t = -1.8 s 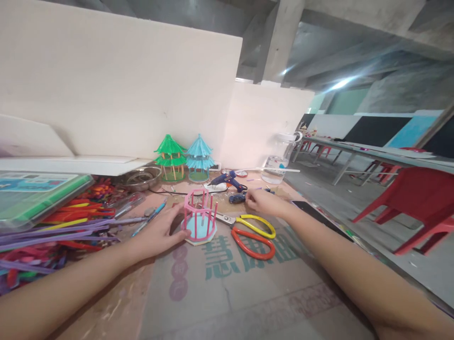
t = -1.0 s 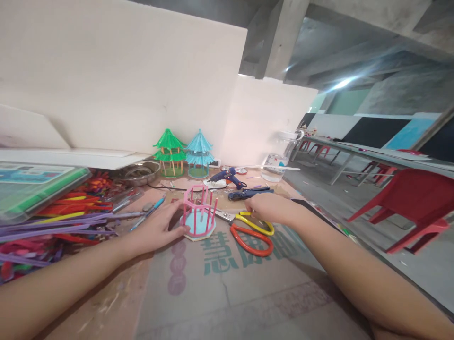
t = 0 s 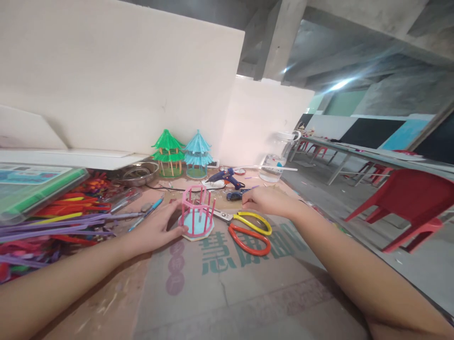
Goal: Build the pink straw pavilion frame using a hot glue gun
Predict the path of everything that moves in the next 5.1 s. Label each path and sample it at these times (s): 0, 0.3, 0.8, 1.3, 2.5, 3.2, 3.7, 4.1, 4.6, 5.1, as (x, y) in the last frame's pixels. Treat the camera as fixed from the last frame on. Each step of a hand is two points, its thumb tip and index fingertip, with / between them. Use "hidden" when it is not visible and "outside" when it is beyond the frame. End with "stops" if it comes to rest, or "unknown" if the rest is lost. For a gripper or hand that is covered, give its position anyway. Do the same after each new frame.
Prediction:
scissors with orange and yellow handles: (240, 229) (240, 229) (241, 230) (240, 229) (251, 225) stops
short pink straw piece: hidden hidden hidden hidden (245, 213) (224, 202) (222, 207) (201, 208) stops
left hand: (187, 226)/(190, 210) (188, 226)/(191, 207) (188, 226)/(189, 210) (187, 226)/(189, 209) (187, 225)/(190, 210) (186, 222)/(192, 204) (167, 204)/(172, 187) (192, 203)/(202, 193) (192, 209)/(203, 202) (191, 208)/(197, 206)
right hand: (246, 205)/(246, 210) (240, 212)/(239, 217) (239, 219)/(243, 218) (241, 211)/(243, 216) (257, 215)/(253, 217) (227, 203)/(224, 207) (224, 206)/(223, 212) (203, 222)/(198, 217) (200, 219)/(192, 219) (199, 219)/(194, 227)

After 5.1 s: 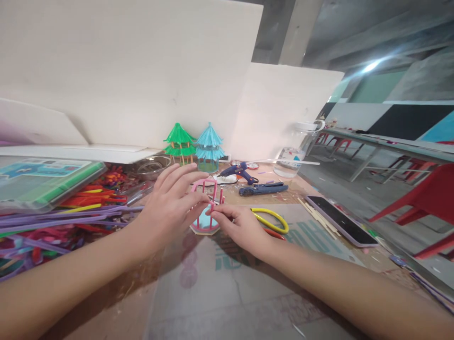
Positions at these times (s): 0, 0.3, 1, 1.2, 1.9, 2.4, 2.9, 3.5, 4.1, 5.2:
scissors with orange and yellow handles: (267, 221) (267, 221) (267, 221) (267, 221) (267, 221) (267, 221) (267, 221) (267, 221) (267, 221) (279, 234)
left hand: (203, 201)/(209, 200) (202, 201)/(206, 200) (204, 201)/(210, 199) (206, 203)/(209, 205) (205, 216)/(202, 184) (199, 207)/(198, 180) (202, 212)/(199, 184) (201, 213)/(199, 184) (197, 209)/(194, 177) (198, 210)/(203, 188)
right hand: (211, 213)/(205, 221) (210, 214)/(205, 222) (211, 214)/(205, 222) (211, 214)/(206, 224) (217, 209)/(211, 204) (220, 213)/(208, 204) (219, 212)/(208, 205) (221, 209)/(216, 199) (230, 204)/(223, 197) (220, 215)/(209, 210)

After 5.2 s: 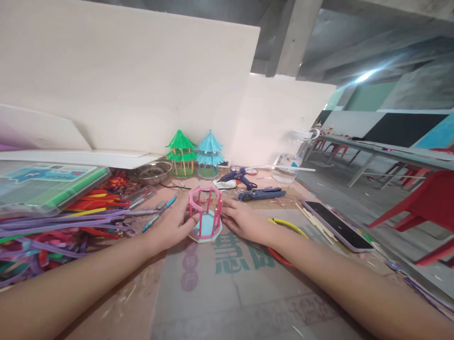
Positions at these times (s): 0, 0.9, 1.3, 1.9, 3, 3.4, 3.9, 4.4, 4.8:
scissors with orange and yellow handles: (278, 238) (287, 234) stops
long pink straw: hidden (232, 189) (235, 184) (239, 196) (227, 195) (222, 204) (219, 218) (216, 213) (215, 208)
left hand: (199, 214)/(204, 193) (201, 218)/(202, 188) (193, 220)/(209, 196) (200, 226)/(215, 202) (201, 222)/(209, 192) (193, 196)/(198, 193) (201, 213)/(214, 206) (200, 209)/(211, 203) (200, 205)/(208, 205)
right hand: (221, 219)/(210, 214) (250, 190)/(236, 188) (252, 185)/(240, 187) (238, 201)/(232, 195) (243, 192)/(232, 196) (226, 211)/(218, 205) (220, 219)/(209, 218) (224, 217)/(209, 209) (224, 211)/(206, 209)

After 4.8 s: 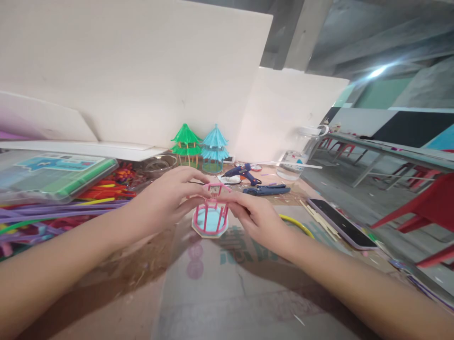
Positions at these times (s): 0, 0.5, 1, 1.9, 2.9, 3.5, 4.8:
left hand: (207, 197)/(214, 197) (207, 198)/(213, 199) (207, 199)/(211, 201) (205, 200)/(214, 201) (205, 200)/(212, 201) (204, 200)/(211, 201) (213, 216)/(237, 197)
right hand: (230, 204)/(212, 201) (228, 206)/(213, 204) (227, 208)/(215, 207) (225, 208)/(220, 208) (229, 210)/(222, 212) (227, 209)/(221, 209) (233, 198)/(229, 200)

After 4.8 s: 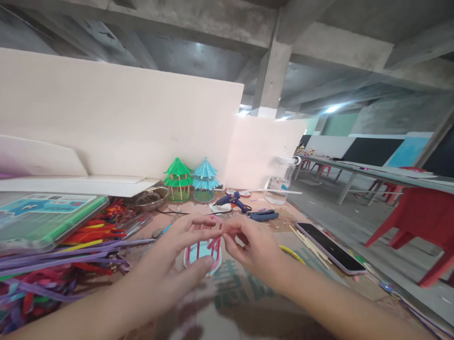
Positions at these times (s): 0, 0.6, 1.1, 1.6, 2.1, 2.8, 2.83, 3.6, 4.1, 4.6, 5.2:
pink straw pavilion frame: (203, 251) (202, 248) (195, 262) stops
scissors with orange and yellow handles: (291, 255) (291, 255) (273, 259) (249, 252) (261, 219) (245, 255) (246, 256) (239, 258) (241, 238) (241, 244) (243, 251)
long pink straw: (217, 238) (215, 244) (203, 182) (206, 185) (205, 180) (216, 206) (217, 207) (215, 213) (217, 227) (218, 241) (218, 241)
short pink straw piece: hidden hidden hidden hidden hidden hidden hidden hidden (191, 215) (183, 197) (183, 199)
left hand: (209, 254)/(230, 233) (215, 244)/(211, 255) (187, 200)/(178, 214) (187, 201)/(179, 216) (182, 200)/(176, 210) (197, 222)/(192, 232) (198, 224)/(193, 234) (198, 229)/(196, 240) (195, 216)/(191, 223) (187, 201)/(186, 203) (187, 202)/(189, 194)
right hand: (227, 233)/(223, 235) (219, 244)/(217, 246) (266, 264)/(257, 244) (260, 259)/(243, 245) (251, 223)/(240, 213) (230, 262)/(233, 257) (230, 264)/(231, 257) (219, 264)/(229, 256) (225, 240)/(234, 238) (236, 246)/(234, 237) (246, 217)/(247, 221)

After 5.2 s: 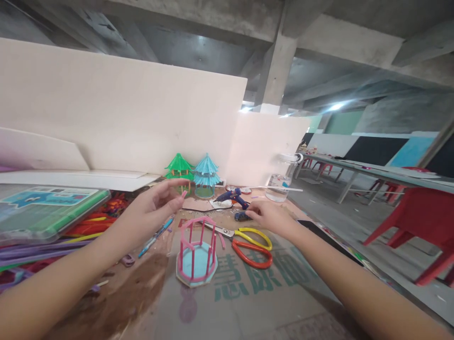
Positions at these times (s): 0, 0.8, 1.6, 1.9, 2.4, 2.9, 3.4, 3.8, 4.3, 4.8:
pink straw pavilion frame: (197, 253) (198, 254) (199, 238) stops
dark blue hot glue gun: (231, 196) (233, 193) (235, 214) (232, 216) (231, 217) (231, 218) (231, 218) (231, 218) (230, 218) (237, 211)
short pink straw piece: (184, 194) (190, 229) (196, 224) stops
left hand: (188, 197)/(190, 189) (192, 242)/(193, 243) (197, 226)/(197, 228) (198, 225)/(198, 228) (197, 227)/(195, 229) (197, 227)/(196, 229) (196, 228)/(197, 228) (196, 227)/(196, 229) (196, 228)/(195, 229) (195, 224)/(195, 227)
right hand: (246, 213)/(247, 217) (237, 197)/(237, 197) (237, 217)/(241, 230) (235, 223)/(242, 234) (229, 226)/(236, 231) (229, 226)/(232, 230) (230, 225)/(231, 230) unknown

